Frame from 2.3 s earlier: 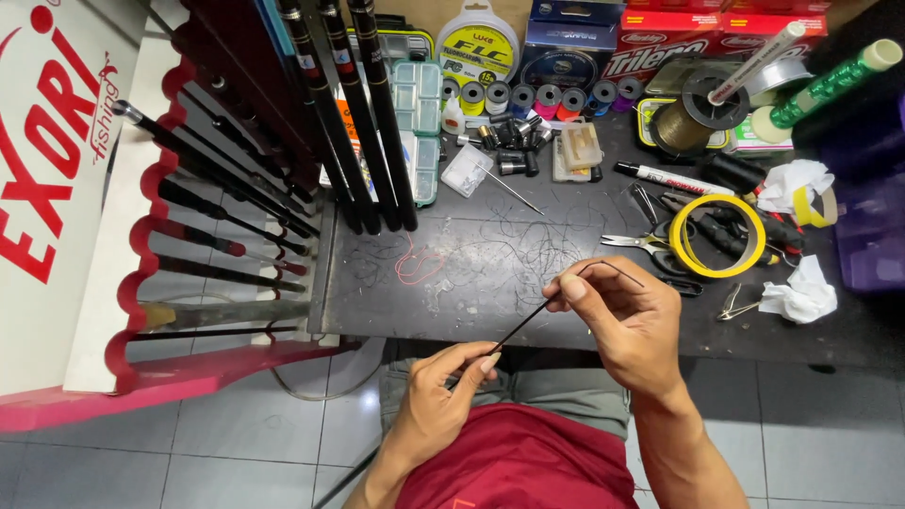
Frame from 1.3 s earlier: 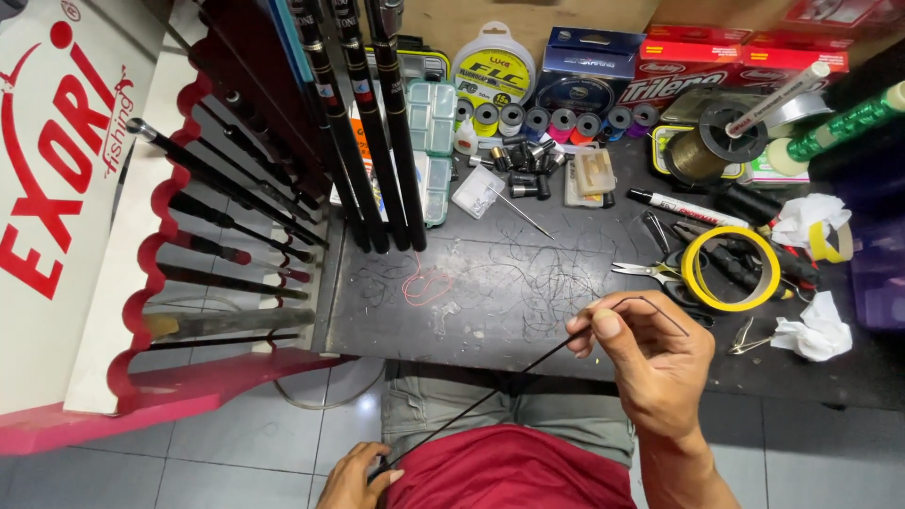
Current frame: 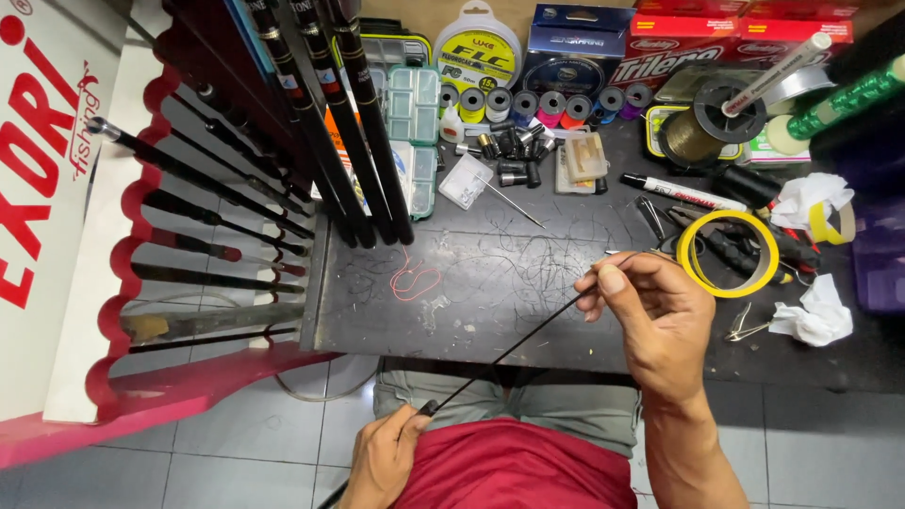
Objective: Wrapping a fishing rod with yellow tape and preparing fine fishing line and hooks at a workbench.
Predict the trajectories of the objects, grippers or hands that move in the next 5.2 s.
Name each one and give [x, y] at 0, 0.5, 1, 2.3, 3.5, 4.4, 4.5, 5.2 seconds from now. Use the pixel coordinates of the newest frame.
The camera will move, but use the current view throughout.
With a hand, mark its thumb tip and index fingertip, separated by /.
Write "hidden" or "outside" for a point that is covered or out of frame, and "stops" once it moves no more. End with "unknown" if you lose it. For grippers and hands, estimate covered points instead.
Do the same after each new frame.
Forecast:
black telescopic fishing rod: [413, 421] [473, 374] [498, 360] [501, 360] [536, 353] [528, 382] stops
wide yellow tape roll: [728, 254] [728, 254] [728, 254] [832, 219] stops
thin yellow tape roll: hidden hidden hidden [717, 253] [703, 268] [607, 347] stops
left hand: [416, 417]/[418, 433] [496, 356]/[497, 375] [521, 345]/[526, 352] [519, 303]/[531, 341] [567, 344]/[564, 323] [561, 358]/[553, 321] stops
right hand: [604, 274]/[603, 276] [566, 317]/[540, 307] [586, 339]/[571, 333] [799, 254]/[816, 252] [711, 289]/[709, 283] [600, 353]/[592, 353] [596, 352]/[590, 353] [594, 346]/[585, 347]

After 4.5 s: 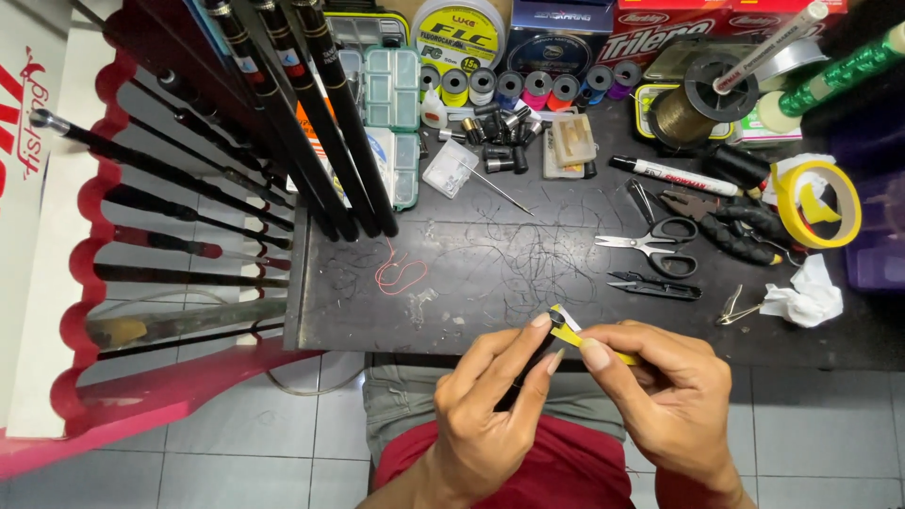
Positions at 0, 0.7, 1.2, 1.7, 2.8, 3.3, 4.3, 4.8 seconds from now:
black telescopic fishing rod: [515, 382] [516, 384] [519, 384] [514, 384] [520, 370] [498, 418] [493, 372] [485, 421]
thin yellow tape roll: [597, 341] [593, 336] [596, 335] [604, 332] [635, 341] [625, 345] [620, 359] [615, 347]
left hand: [549, 356]/[543, 320] [548, 356]/[544, 324] [551, 354]/[546, 321] [547, 348]/[537, 318] [546, 380]/[535, 332] [527, 388]/[538, 331] [525, 369]/[510, 313] [514, 379]/[530, 330]
right hand: [587, 347]/[580, 348] [584, 341]/[576, 341] [584, 339]/[576, 340] [606, 345]/[598, 351] [641, 342]/[640, 352] [632, 344]/[630, 352] [638, 386]/[638, 401] [627, 345]/[628, 359]

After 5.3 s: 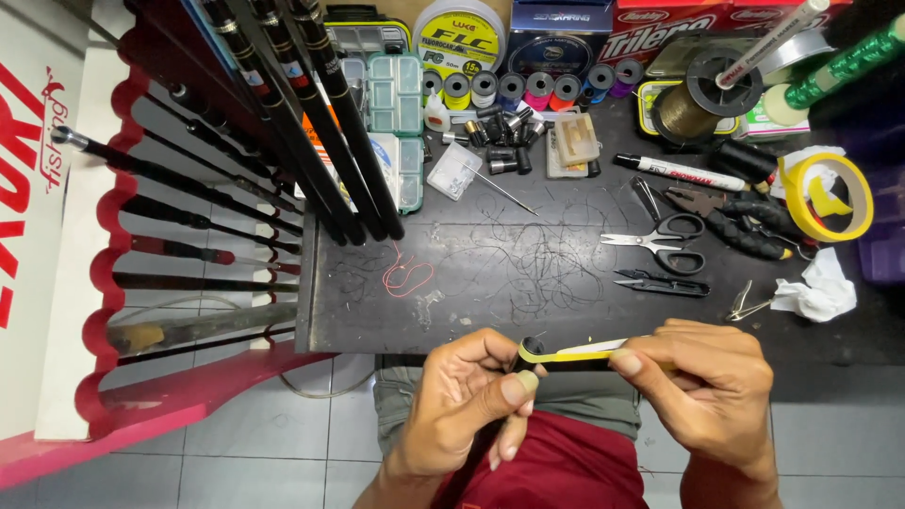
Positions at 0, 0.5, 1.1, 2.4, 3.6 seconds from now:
black telescopic fishing rod: [491, 424] [494, 423] [513, 385] [511, 389] [475, 426]
thin yellow tape roll: [608, 352] [606, 353] [598, 345] [578, 357] [567, 359]
black thread snips: [663, 283] [663, 283] [663, 283] [678, 302] [645, 286]
left hand: [525, 381]/[529, 379] [521, 376]/[556, 390] [560, 366]/[544, 347] [563, 369]/[556, 366] [548, 362]/[546, 365]
right hand: [614, 351]/[615, 364] [600, 352]/[600, 359] [592, 343]/[584, 343] [654, 313]/[641, 284] [622, 300]/[634, 273]

